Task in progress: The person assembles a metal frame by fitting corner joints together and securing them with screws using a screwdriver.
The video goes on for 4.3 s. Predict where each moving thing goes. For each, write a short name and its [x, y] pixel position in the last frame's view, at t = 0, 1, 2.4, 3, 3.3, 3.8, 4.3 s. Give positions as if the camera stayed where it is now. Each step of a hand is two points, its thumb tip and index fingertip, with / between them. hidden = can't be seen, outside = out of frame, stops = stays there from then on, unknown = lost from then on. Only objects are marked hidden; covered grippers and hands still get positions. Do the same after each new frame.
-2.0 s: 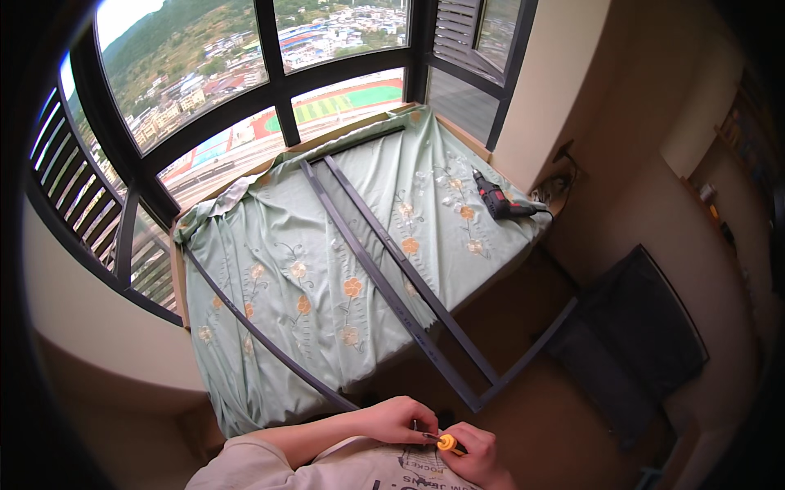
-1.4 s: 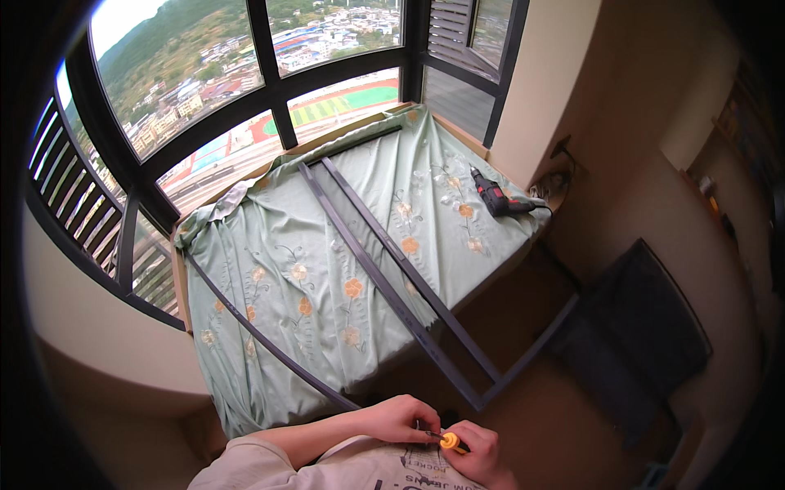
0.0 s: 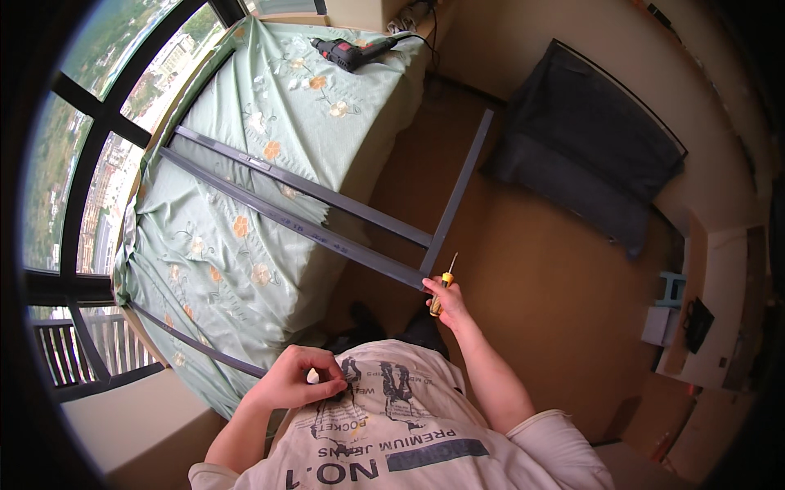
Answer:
gray U-shaped metal frame: [300, 220] [292, 216] [275, 200] [275, 197] [274, 198] [278, 200] [287, 215]
long thin gray metal strip: [215, 354] [227, 357] [232, 325] [231, 325] [228, 324] [226, 326] [240, 331]
left hand: [342, 387]/[339, 386] [355, 375]/[348, 370] [389, 324]/[382, 321] [381, 321]/[375, 319] [371, 317]/[368, 318] [369, 324]/[365, 327] [360, 325]/[356, 329]

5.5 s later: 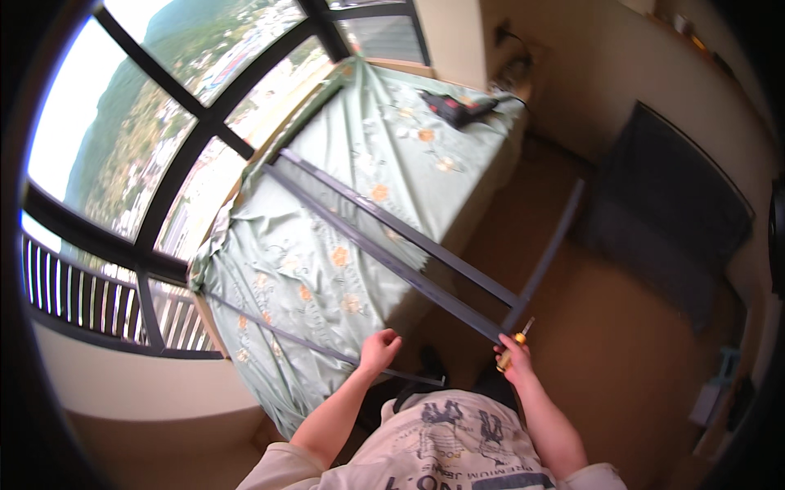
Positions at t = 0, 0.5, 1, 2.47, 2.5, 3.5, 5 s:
yellow and black screwdriver: [518, 341] [528, 339] [528, 350] [557, 386] [555, 383] [563, 398] [589, 361]
gray U-shaped metal frame: [381, 247] [372, 234] [362, 238] [368, 261] [370, 260] [372, 269] [421, 277]
left hand: [397, 340]/[395, 341] [375, 308]/[376, 312] [371, 278]/[383, 276] [351, 251]/[356, 261] [360, 248]/[364, 260] [387, 275]/[388, 282] [401, 265]/[403, 268]
right hand: [501, 337]/[509, 338] [517, 328]/[518, 330] [513, 338]/[520, 344] [533, 381]/[540, 379] [533, 379]/[541, 377] [536, 390]/[546, 381] [572, 351]/[572, 337]

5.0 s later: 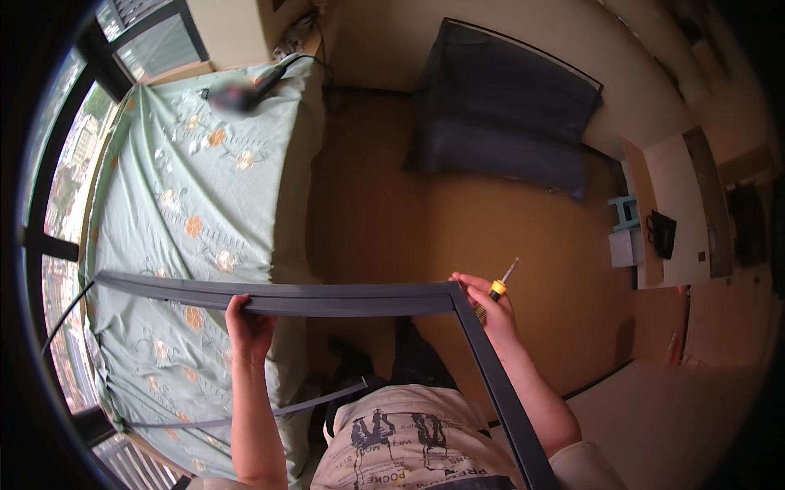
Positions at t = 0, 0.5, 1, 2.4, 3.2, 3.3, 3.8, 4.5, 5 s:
yellow and black screwdriver: [497, 290] [493, 235] [542, 394] [536, 413] [561, 362] [566, 352] [541, 299] [466, 211] [432, 211]
gray U-shaped metal frame: [270, 299] [269, 250] [258, 269] [265, 275] [243, 300] [243, 304] [236, 316] [243, 309] [229, 300]
left hand: [247, 294]/[250, 296] [248, 249]/[253, 246] [268, 263]/[272, 261] [262, 275]/[266, 265] [266, 281]/[272, 295] [259, 285]/[270, 302] [253, 315]/[266, 314] [246, 312]/[261, 322] [251, 308]/[254, 330]
right hand: [474, 290]/[465, 275] [473, 233]/[465, 219] [513, 403]/[511, 383] [511, 412]/[507, 392] [534, 351]/[533, 327] [535, 340]/[532, 319] [512, 274]/[517, 279] [443, 197]/[452, 207] [414, 196]/[420, 206]

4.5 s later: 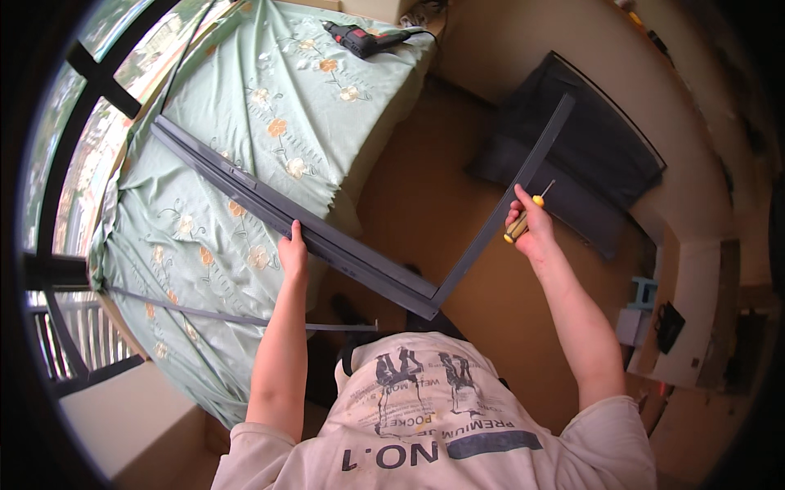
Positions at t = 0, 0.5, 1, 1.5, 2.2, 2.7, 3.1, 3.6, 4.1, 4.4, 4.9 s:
yellow and black screwdriver: [531, 208] [495, 204] [480, 199] [472, 211] [466, 236] [494, 259] [408, 302] [413, 309] [399, 340] [403, 343] [485, 328]
gray U-shaped metal frame: [288, 220] [275, 210] [266, 205] [267, 205] [275, 215] [277, 191] stops
long thin gray metal strip: [233, 318] [233, 318] [233, 318] [233, 318] [245, 314] [231, 319] [203, 326] [207, 317] [254, 344] [239, 342] [241, 346]
left hand: [293, 221]/[299, 238] [299, 220]/[289, 242] [297, 214]/[287, 239] [335, 270]/[333, 275] [363, 322]/[364, 320] [339, 338]/[337, 329] [303, 347]/[309, 333] [303, 355]/[307, 350] [318, 375]/[328, 377] [251, 348]/[266, 338] [209, 329]/[226, 331]
right hand: [517, 188]/[521, 201] [484, 185]/[486, 196] [472, 183]/[472, 191] [462, 198]/[463, 206] [456, 221]/[450, 229] [479, 252]/[477, 258] [394, 310]/[397, 311] [396, 313]/[393, 310] [382, 351]/[374, 352] [382, 362]/[377, 360] [469, 345]/[475, 336]

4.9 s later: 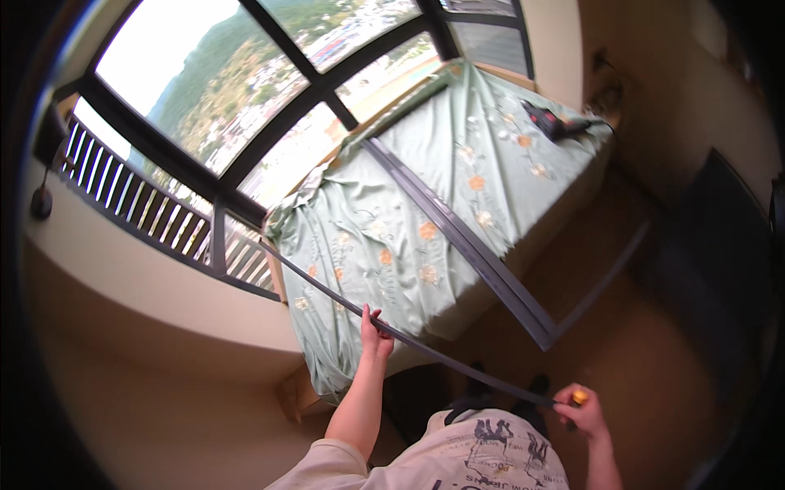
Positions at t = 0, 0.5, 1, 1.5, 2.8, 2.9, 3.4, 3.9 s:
yellow and black screwdriver: [578, 399] [606, 397] [649, 377] [748, 366] [556, 376] [550, 383] [520, 382] [525, 405]
long thin gray metal strip: [383, 325] [376, 265] [259, 147] [461, 34] [382, 264] [384, 271] [406, 298] [419, 320]
left hand: [362, 304]/[375, 312] [350, 237]/[362, 265] [178, 8]/[166, 98] [513, 11]/[482, 40] [389, 266]/[380, 262] [387, 275]/[379, 267] [459, 390]/[464, 386] [492, 390]/[496, 383]
right hand: [558, 408]/[567, 403] [591, 403]/[595, 392] [637, 374]/[632, 365] unknown

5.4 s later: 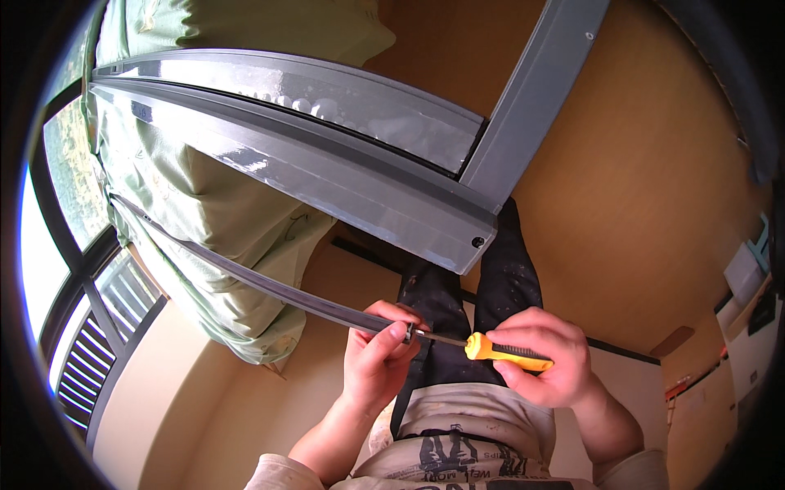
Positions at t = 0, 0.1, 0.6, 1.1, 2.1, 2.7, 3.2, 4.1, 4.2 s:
yellow and black screwdriver: [488, 348] [489, 349] [483, 340] [476, 337] [476, 338] [472, 339] stops
long thin gray metal strip: [251, 277] [251, 277] [246, 275] [239, 268] [234, 268] [230, 267] stops
left hand: [396, 328]/[408, 321] [398, 326]/[408, 321] [395, 320]/[398, 331] [381, 314]/[399, 314] [378, 318]/[398, 320] [375, 315]/[392, 319] stops
right hand: [501, 362]/[497, 337] [502, 360]/[499, 337] [495, 352]/[484, 326] [539, 335]/[496, 321] [536, 345]/[515, 316] [523, 347]/[506, 321] [533, 339]/[510, 297] [537, 333]/[510, 298] [531, 336]/[507, 307]

